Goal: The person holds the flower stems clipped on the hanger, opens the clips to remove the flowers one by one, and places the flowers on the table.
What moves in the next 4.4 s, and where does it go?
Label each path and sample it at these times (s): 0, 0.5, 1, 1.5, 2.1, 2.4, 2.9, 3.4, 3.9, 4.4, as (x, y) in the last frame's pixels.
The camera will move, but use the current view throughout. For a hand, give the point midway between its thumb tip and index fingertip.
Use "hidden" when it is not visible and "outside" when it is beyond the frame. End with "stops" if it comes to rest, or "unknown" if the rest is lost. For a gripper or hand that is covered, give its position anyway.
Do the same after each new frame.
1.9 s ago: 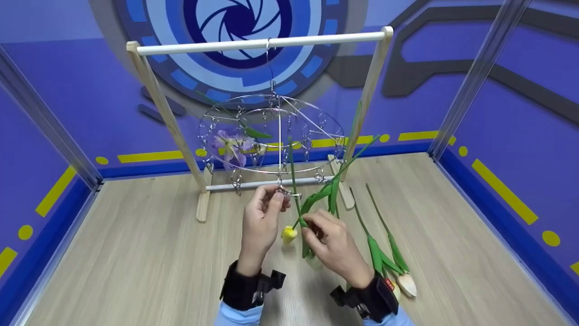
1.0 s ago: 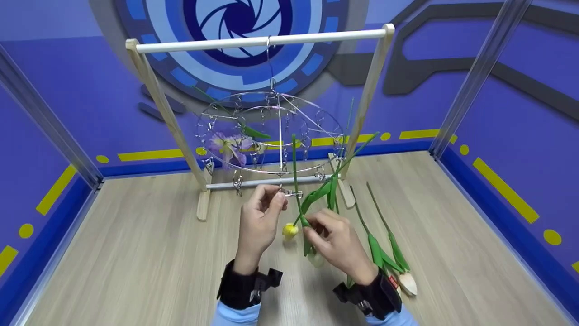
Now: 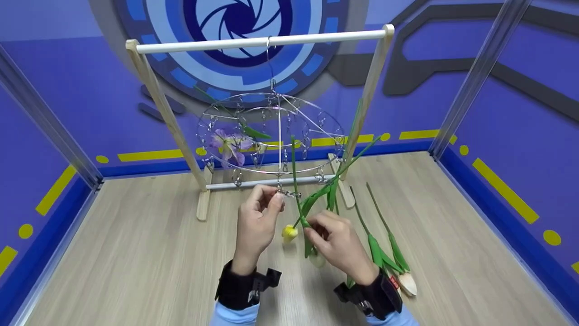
white tulip: (301, 216) (301, 215) (301, 215) (302, 215) (302, 216) (302, 216) (303, 215) (306, 214) (311, 212) (325, 209)
left hand: (285, 198) (284, 198) (283, 199) (282, 198) (281, 198) (280, 197) (276, 193) (270, 187) (273, 190) (283, 196)
right hand: (310, 232) (310, 232) (310, 232) (311, 233) (310, 232) (311, 233) (312, 232) (314, 232) (318, 229) (330, 222)

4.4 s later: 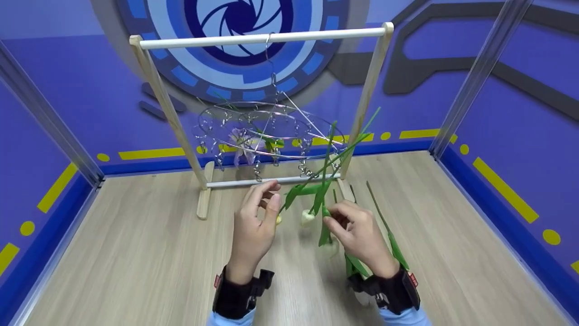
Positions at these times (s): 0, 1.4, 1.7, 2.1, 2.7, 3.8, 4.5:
white tulip: (324, 206) (347, 201) (353, 201) (356, 202) (353, 207) (337, 228) (329, 237)
left hand: (282, 193) (286, 214) stops
right hand: (329, 220) (346, 216) (352, 216) (354, 217) (352, 221) (341, 238) (338, 245)

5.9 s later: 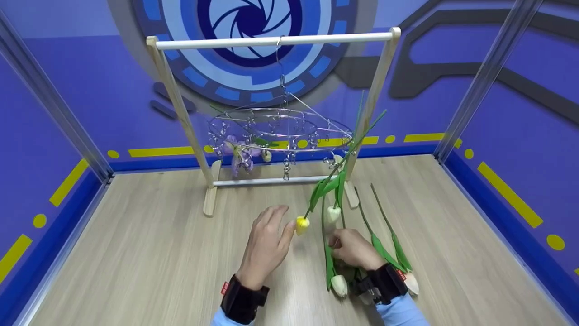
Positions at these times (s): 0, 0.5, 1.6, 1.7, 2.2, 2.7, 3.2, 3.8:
left hand: (295, 217) (295, 217) (303, 213) (304, 212) (316, 203) (318, 198) (326, 202) (328, 207)
right hand: (335, 253) (336, 251) (343, 232) (342, 230) (344, 212) (344, 201) (342, 195) (338, 200)

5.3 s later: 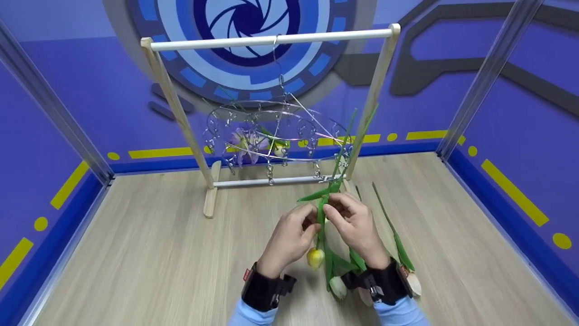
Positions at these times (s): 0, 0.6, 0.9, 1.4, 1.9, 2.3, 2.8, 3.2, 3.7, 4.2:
yellow tulip: (325, 199) (323, 201) (321, 202) (318, 200) (318, 200) (316, 200) (316, 199) (313, 199) stops
left hand: (323, 226) (319, 216) (316, 208) (309, 193) (306, 188) (307, 188) (305, 191) (303, 192) stops
right hand: (327, 206) (322, 211) (321, 212) (317, 215) (315, 217) stops

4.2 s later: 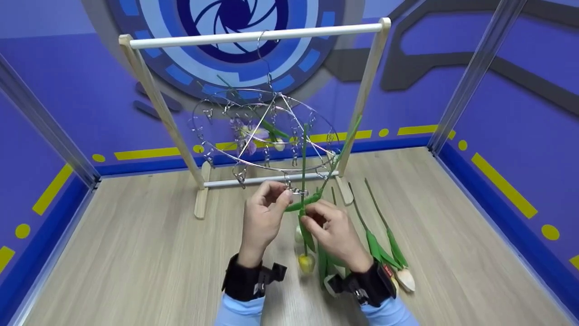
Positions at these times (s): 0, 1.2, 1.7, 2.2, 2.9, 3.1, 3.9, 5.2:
yellow tulip: (302, 201) (302, 202) (302, 202) (305, 202) (306, 201) (307, 202) (314, 201) (332, 194)
left hand: (293, 195) (290, 194) (289, 194) (289, 194) (289, 194) (288, 194) (286, 193) (280, 185)
right hand: (306, 220) (307, 219) (308, 219) (310, 219) (310, 217) (311, 218) (314, 215) (329, 208)

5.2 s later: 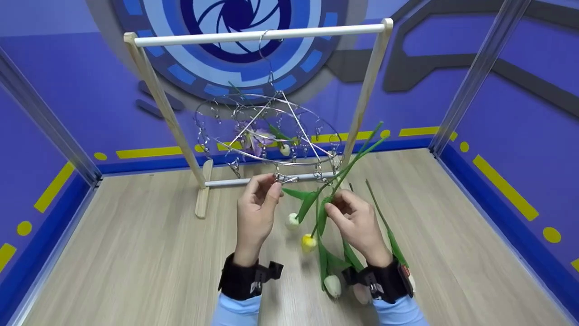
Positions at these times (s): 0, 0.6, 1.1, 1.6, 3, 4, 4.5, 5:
yellow tulip: (333, 194) (335, 194) (337, 194) (338, 194) (330, 202) (315, 229) (306, 238) (303, 239)
left hand: (282, 184) (281, 187) (281, 202) (285, 210) (283, 213) (280, 212) stops
right hand: (330, 208) (333, 208) (334, 207) (336, 207) (330, 213) (318, 230) (309, 236) (310, 235)

